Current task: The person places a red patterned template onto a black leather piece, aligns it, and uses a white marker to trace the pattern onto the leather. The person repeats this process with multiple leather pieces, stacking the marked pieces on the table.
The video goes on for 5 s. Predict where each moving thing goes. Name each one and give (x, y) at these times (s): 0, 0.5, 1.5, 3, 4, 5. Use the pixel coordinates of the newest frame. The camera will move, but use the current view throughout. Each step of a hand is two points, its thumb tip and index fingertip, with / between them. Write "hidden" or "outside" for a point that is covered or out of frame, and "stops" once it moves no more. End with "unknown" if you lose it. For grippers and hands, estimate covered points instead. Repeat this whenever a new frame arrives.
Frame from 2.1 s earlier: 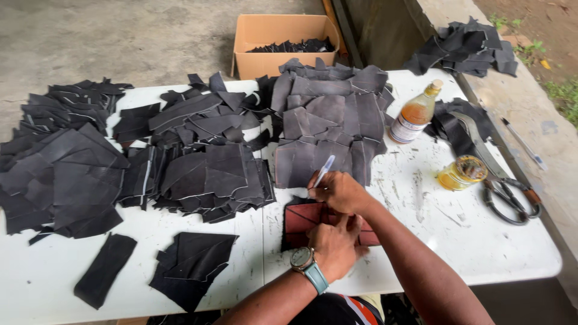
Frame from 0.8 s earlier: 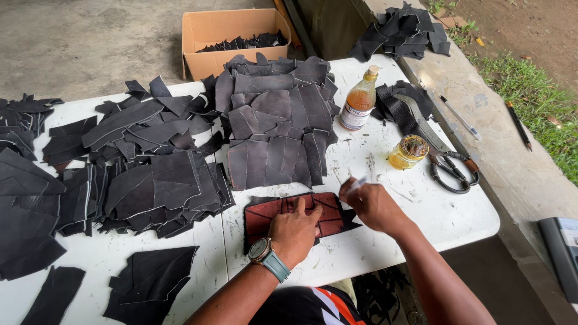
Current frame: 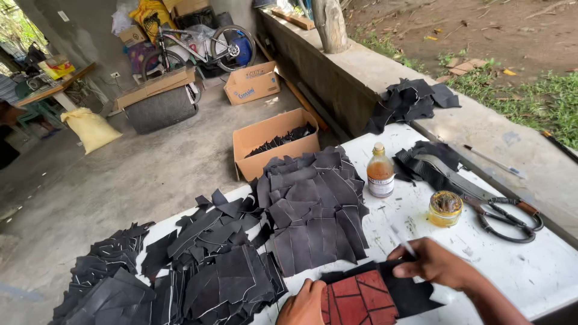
red patterned template: (348, 302) (342, 307) (334, 320) (325, 306) (417, 266) (424, 266)
white marker pen: (405, 246) (446, 198) (384, 258) (354, 266) (449, 228) (411, 228)
black patchwork leather piece: (397, 285) (364, 246) (332, 287) (330, 217) stops
black patchwork leather piece with jagged edges: outside outside outside outside outside (359, 305)
left hand: (336, 323)/(319, 284) (324, 275)/(333, 246) (299, 285)/(302, 277) (326, 324)/(317, 296) outside (333, 288)/(326, 265)
right hand: (395, 268)/(395, 260) (412, 216)/(411, 215) (369, 281)/(369, 261) (359, 313)/(369, 283) (447, 256)/(446, 237) (351, 280)/(334, 279)

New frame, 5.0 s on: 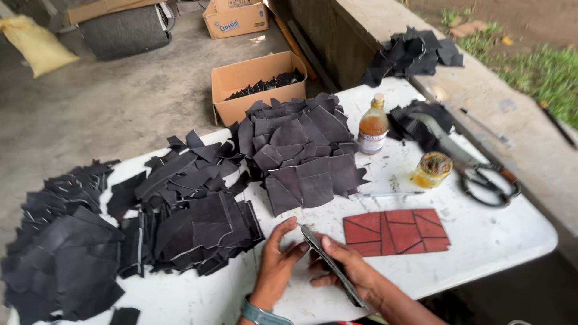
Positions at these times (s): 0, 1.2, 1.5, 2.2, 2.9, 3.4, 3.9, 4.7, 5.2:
red patterned template: (396, 232) (383, 227) (395, 236) (337, 249) (311, 257) (307, 261) (304, 259) (307, 254) (306, 255)
black patchwork leather piece with jagged edges: (331, 265) (307, 259) (305, 260) (290, 268) (311, 270) (304, 274) (303, 270) stops
left hand: (306, 248)/(301, 227) (261, 257)/(261, 247) (259, 255)/(265, 245) (261, 256)/(265, 245) (269, 264)/(272, 248) (263, 262)/(265, 245) (263, 262)/(268, 245) (264, 264)/(271, 249) (268, 265)/(269, 247)
right hand: (325, 241)/(308, 240) (391, 254)/(386, 200) (399, 230)/(398, 213) (341, 231)/(337, 225) (346, 238)/(344, 227) (341, 247)/(334, 237) (339, 245)/(337, 232) (341, 237)/(338, 222) (342, 236)/(340, 226)

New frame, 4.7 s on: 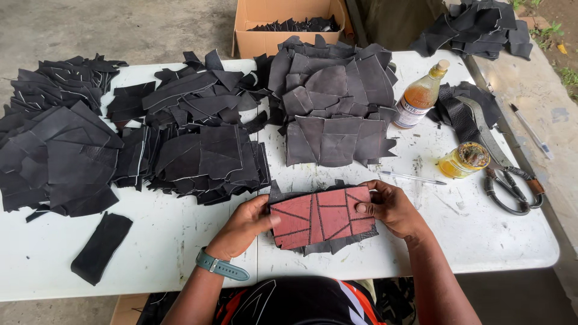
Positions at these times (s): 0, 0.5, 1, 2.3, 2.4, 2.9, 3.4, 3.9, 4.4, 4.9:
red patterned template: (322, 217) (321, 217) (322, 214) (330, 213) (330, 213) (329, 210) (335, 213) stops
black patchwork leather piece with jagged edges: (322, 227) (321, 228) (322, 223) (330, 223) (329, 222) (328, 218) (335, 221) (338, 224) (337, 211) (338, 219)
left hand: (274, 216)/(283, 202) (278, 217)/(280, 200) (279, 216)/(283, 200) (286, 208)/(285, 208) (285, 207)/(284, 206) (280, 208)/(282, 208) (287, 206)/(287, 208) (296, 204)/(292, 207) (289, 207)/(281, 208) (289, 204)/(289, 203)
right hand: (358, 208)/(357, 192) (360, 207)/(360, 196) (362, 211)/(360, 193) (370, 208)/(370, 195) (370, 211)/(370, 198) (370, 207)/(367, 195) (381, 203)/(380, 200) (380, 199)/(378, 195) (386, 207)/(385, 204) (387, 203)/(383, 194)

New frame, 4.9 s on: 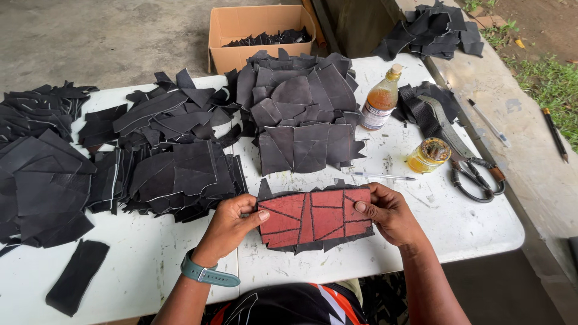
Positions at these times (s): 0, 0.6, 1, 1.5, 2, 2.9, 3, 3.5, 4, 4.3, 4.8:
red patterned template: (315, 218) (392, 208) (427, 200) (323, 197) (298, 219) (305, 210) stops
black patchwork leather piece with jagged edges: (315, 224) (289, 238) (308, 217) (260, 212) (298, 214) (303, 207) (303, 209) (298, 206) (299, 207) stops
left hand: (266, 214)/(267, 213) (311, 208)/(330, 208) (269, 236)/(248, 213) (227, 192)/(240, 190) (259, 216)/(258, 191) (267, 211)/(269, 194) (268, 213)/(268, 193) (259, 207)/(259, 192) (264, 207)/(263, 191) (270, 209)/(268, 188) (265, 208)/(264, 190)
right hand: (360, 204)/(357, 196) (446, 183)/(435, 174) (484, 184)/(476, 178) (364, 177)/(360, 170) (339, 228)/(334, 193) (346, 207)/(337, 194) (346, 208)/(338, 194) (342, 210)/(333, 196) (344, 207)/(337, 195) stops

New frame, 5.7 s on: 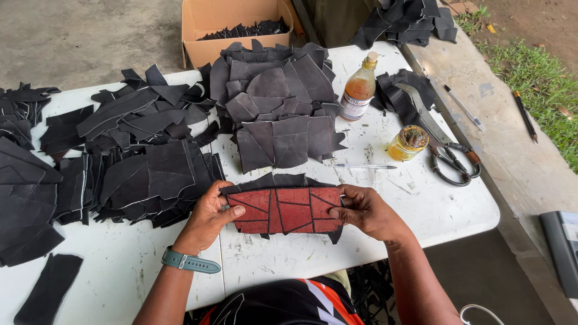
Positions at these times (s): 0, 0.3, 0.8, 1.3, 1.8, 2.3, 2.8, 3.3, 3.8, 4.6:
red patterned template: (284, 210) (288, 221) (279, 218) (281, 219) (281, 220) (296, 213) (303, 209) (309, 214) (302, 212) (296, 224)
black patchwork leather piece with jagged edges: (284, 205) (289, 216) (289, 214) (294, 217) (292, 218) (290, 217) (290, 217) (296, 219) (297, 213) (298, 224)
left hand: (243, 209)/(238, 188) (253, 220)/(246, 193) (249, 221)/(242, 204) (253, 224)/(246, 206) (253, 227)/(263, 207) (298, 240)/(315, 204) (303, 226)/(327, 201) (301, 245)/(325, 197) (297, 243)/(319, 202) (265, 225)/(263, 205)
right hand: (333, 214)/(324, 200) (329, 217)/(330, 212) (329, 215)/(332, 197) (332, 214)/(335, 198) (329, 217)/(328, 200) (371, 209)/(370, 202) (368, 212)/(366, 205) (339, 244)/(347, 222) (349, 228)/(348, 217) (358, 235)/(359, 222)

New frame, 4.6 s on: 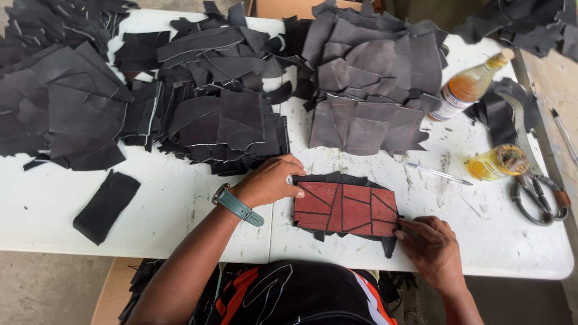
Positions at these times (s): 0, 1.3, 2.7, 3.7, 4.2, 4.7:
white marker pen: (439, 173) (449, 169) (295, 152) (386, 153) (382, 152) (316, 133)
black patchwork leather piece with jagged edges: (346, 209) (356, 197) stops
left hand: (302, 197)/(304, 176) (342, 216)/(357, 194) (356, 220)/(344, 218) (362, 226)/(365, 193) (361, 226)/(364, 193) (357, 222)/(365, 189)
right hand: (397, 235)/(402, 222) (447, 177)/(443, 161) (289, 172)/(293, 165) (361, 172)/(364, 170) (376, 174)/(378, 168) (305, 164)/(307, 161)

